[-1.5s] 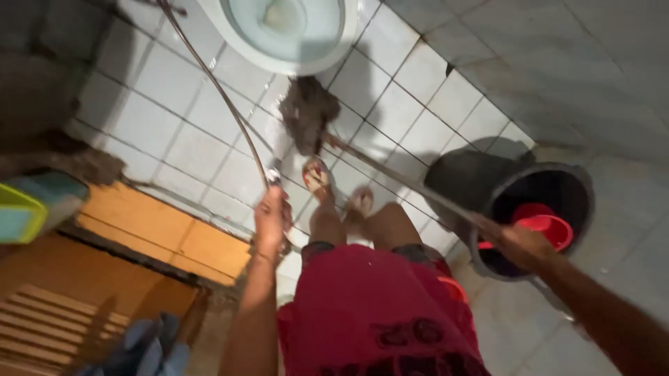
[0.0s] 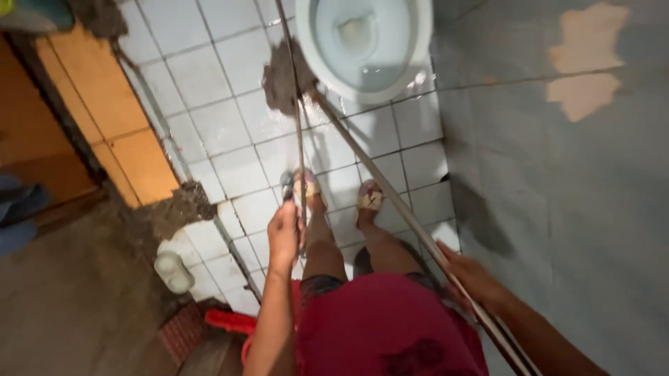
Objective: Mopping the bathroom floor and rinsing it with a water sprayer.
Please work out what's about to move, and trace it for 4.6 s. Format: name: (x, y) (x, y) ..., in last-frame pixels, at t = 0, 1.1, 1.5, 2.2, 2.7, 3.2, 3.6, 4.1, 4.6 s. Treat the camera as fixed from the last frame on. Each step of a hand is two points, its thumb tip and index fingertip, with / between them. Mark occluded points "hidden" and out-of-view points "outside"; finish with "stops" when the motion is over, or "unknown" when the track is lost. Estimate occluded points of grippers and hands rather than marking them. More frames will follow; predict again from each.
long-handled mop with grey head and blue grip: (385, 186) (390, 203) (408, 216) (298, 166) (315, 184) (244, 178) (292, 230) (220, 178) (240, 170)
chrome handheld water sprayer with hose: (287, 192) (290, 192) (277, 203) (225, 242) (214, 226) (198, 215) (225, 229) (233, 195) (254, 192)
left hand: (289, 204)/(299, 215) (291, 209)/(302, 217) (281, 219)/(292, 225) (218, 248)/(246, 244) (212, 236)/(236, 237) (196, 221)/(220, 224) (221, 233)/(245, 236) (230, 202)/(257, 207) (248, 197)/(274, 204)
right hand: (442, 257)/(437, 244) (461, 288)/(453, 270) (495, 304)/(489, 289) (339, 221)/(340, 202) (361, 251)/(359, 226) (285, 228)/(284, 200) (368, 314)/(362, 282) (278, 240)/(272, 222) (315, 260)/(313, 236)

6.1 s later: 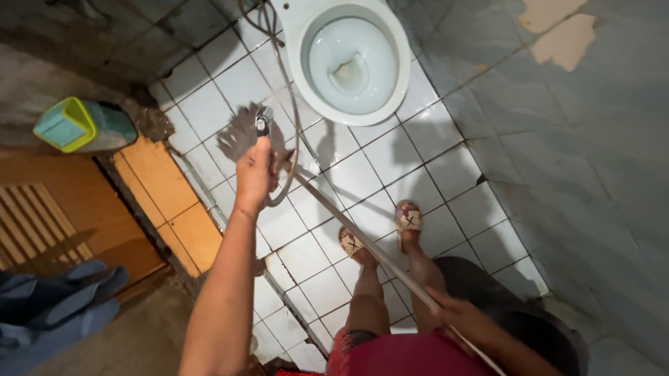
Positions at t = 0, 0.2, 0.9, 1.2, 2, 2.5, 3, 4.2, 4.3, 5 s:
long-handled mop with grey head and blue grip: (355, 232) (357, 221) (323, 171) (372, 219) (409, 204) (465, 245) (485, 235) (494, 202) (487, 173) (462, 74)
chrome handheld water sprayer with hose: (262, 127) (267, 125) (284, 160) (327, 199) (364, 201) (402, 200) (416, 187) (449, 117) (437, 107) (410, 20)
left hand: (262, 139)/(273, 158) (267, 138)/(275, 158) (282, 176)/(285, 193) (324, 215)/(323, 230) (361, 219)/(359, 234) (398, 213)/(392, 229) (413, 198)/(407, 214) (442, 134)/(439, 153) (432, 121)/(429, 141) (408, 42)/(409, 61)
right hand: (432, 308)/(428, 291) (439, 320)/(436, 301) (364, 216)/(360, 200) (450, 297)/(440, 282) (492, 293)/(481, 277) (552, 367)/(535, 363) (557, 353)/(543, 343) (528, 327)/(531, 296) (513, 295)/(521, 268) (483, 137)/(485, 117)

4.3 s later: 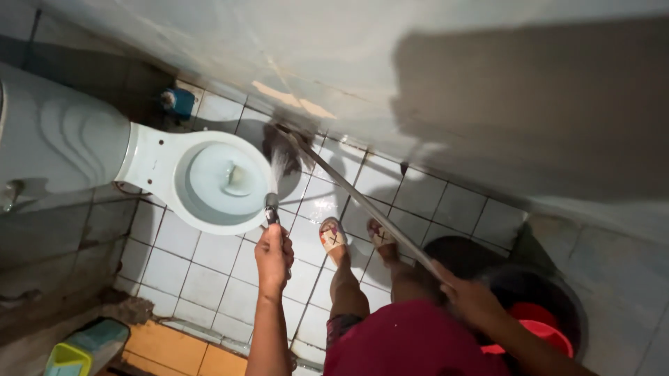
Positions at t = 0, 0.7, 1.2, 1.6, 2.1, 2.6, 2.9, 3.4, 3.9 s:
long-handled mop with grey head and blue grip: (366, 204) (292, 151) (344, 185) (305, 179) (316, 171) (383, 235) (361, 212) (303, 182) (325, 184)
chrome handheld water sprayer with hose: (272, 211) (205, 176) (214, 173) (202, 164) (219, 169) (268, 183) (245, 180) (225, 174) (251, 190)
left hand: (275, 224)/(285, 237) (214, 191)/(228, 198) (220, 189)/(234, 198) (210, 179)/(223, 189) (224, 181)/(236, 192) (272, 198)/(281, 210) (249, 196)/(261, 208) (228, 188)/(237, 200) (252, 205)/(261, 211)
right hand: (445, 289)/(438, 262) (339, 185)/(333, 166) (431, 258)/(426, 235) (369, 250)/(368, 229) (376, 223)/(371, 202) (469, 332)/(467, 303) (438, 317)/(436, 285) (351, 237)/(348, 216) (367, 223)/(363, 204)

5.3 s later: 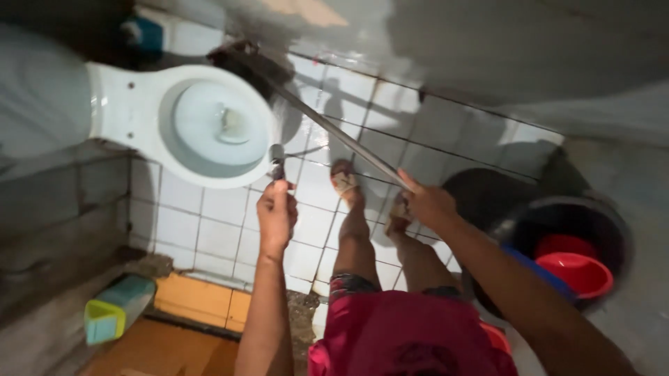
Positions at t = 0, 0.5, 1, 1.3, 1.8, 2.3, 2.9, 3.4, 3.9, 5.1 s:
long-handled mop with grey head and blue grip: (350, 142) (351, 154) (430, 202) (424, 195) (410, 185) (353, 152) (349, 147) (460, 211) (424, 189) (381, 276)
chrome handheld water sprayer with hose: (277, 165) (290, 169) (331, 177) (312, 177) (283, 161) (284, 139) (325, 159) (358, 178) (338, 167) (332, 204)
left hand: (281, 184)/(292, 192) (293, 188)/(303, 198) (333, 193)/(338, 205) (315, 194)/(322, 207) (289, 178)/(297, 194) (285, 159)/(294, 174) (326, 177)/(329, 191) (356, 196)/(355, 209) (333, 187)/(328, 199) (323, 221)/(316, 231)
right hand: (409, 193)/(404, 169) (403, 211)/(397, 192) (488, 295)/(481, 277) (489, 297)/(482, 279) (474, 288)/(471, 265) (413, 232)/(409, 212) (408, 203)/(398, 191) (526, 324)/(516, 312) (427, 257)/(443, 243) (378, 346)/(380, 329)

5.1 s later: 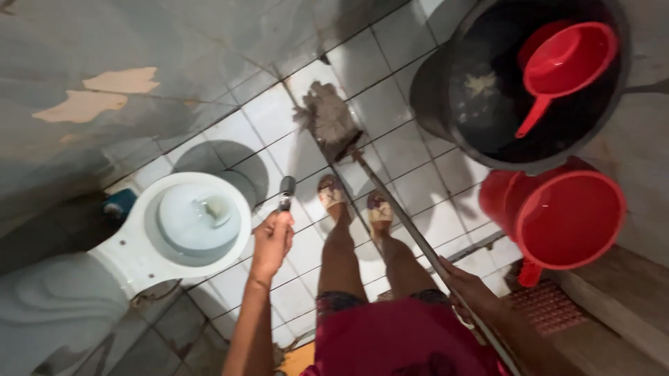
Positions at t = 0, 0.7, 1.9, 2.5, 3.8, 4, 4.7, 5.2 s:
long-handled mop with grey head and blue grip: (402, 217) (399, 209) (425, 223) (389, 183) (410, 233) (392, 227) (381, 242) (393, 212)
chrome handheld water sprayer with hose: (285, 195) (282, 175) (298, 179) (300, 182) (269, 226) (260, 231) (272, 202) (284, 187)
left hand: (288, 214)/(293, 226) (284, 197)/(289, 212) (299, 198)/(303, 212) (301, 199)/(306, 213) (269, 238)/(275, 251) (257, 242)/(262, 256) (266, 220)/(265, 234) (279, 204)/(282, 212)
right hand: (448, 277)/(444, 262) (420, 244)/(416, 228) (476, 299)/(479, 276) (429, 247)/(429, 226) (449, 301)/(448, 274) (425, 299)/(428, 276) (389, 305)/(397, 288) (399, 273)/(412, 256)

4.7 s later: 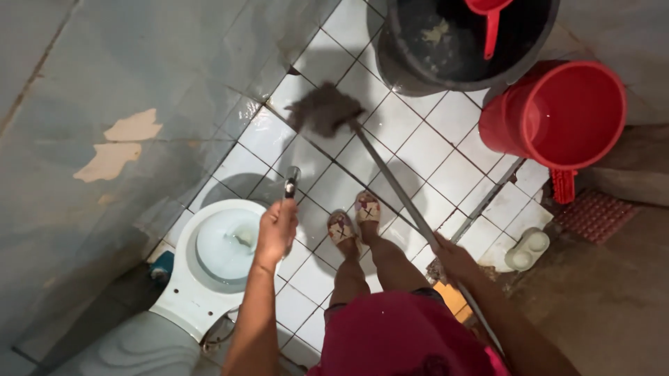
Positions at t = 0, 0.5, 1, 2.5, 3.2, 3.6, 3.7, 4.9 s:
long-handled mop with grey head and blue grip: (402, 196) (403, 167) (370, 230) (336, 180) (327, 116) (339, 100) (330, 104) (286, 160)
chrome handheld water sprayer with hose: (291, 185) (296, 165) (292, 187) (276, 182) (235, 162) (235, 158) (226, 160) (207, 196)
left hand: (291, 202)/(295, 216) (297, 181)/(302, 189) (285, 202)/(286, 217) (269, 199)/(275, 210) (232, 184)/(234, 197) (229, 178)/(233, 186) (226, 188)/(232, 198) (206, 217)/(210, 229)
right hand: (433, 248)/(435, 233) (431, 217)/(437, 200) (426, 358)/(428, 333) (337, 253)/(343, 241) (338, 159)/(331, 161) (339, 146)/(339, 129) (326, 155)/(331, 145) (260, 255)/(287, 236)

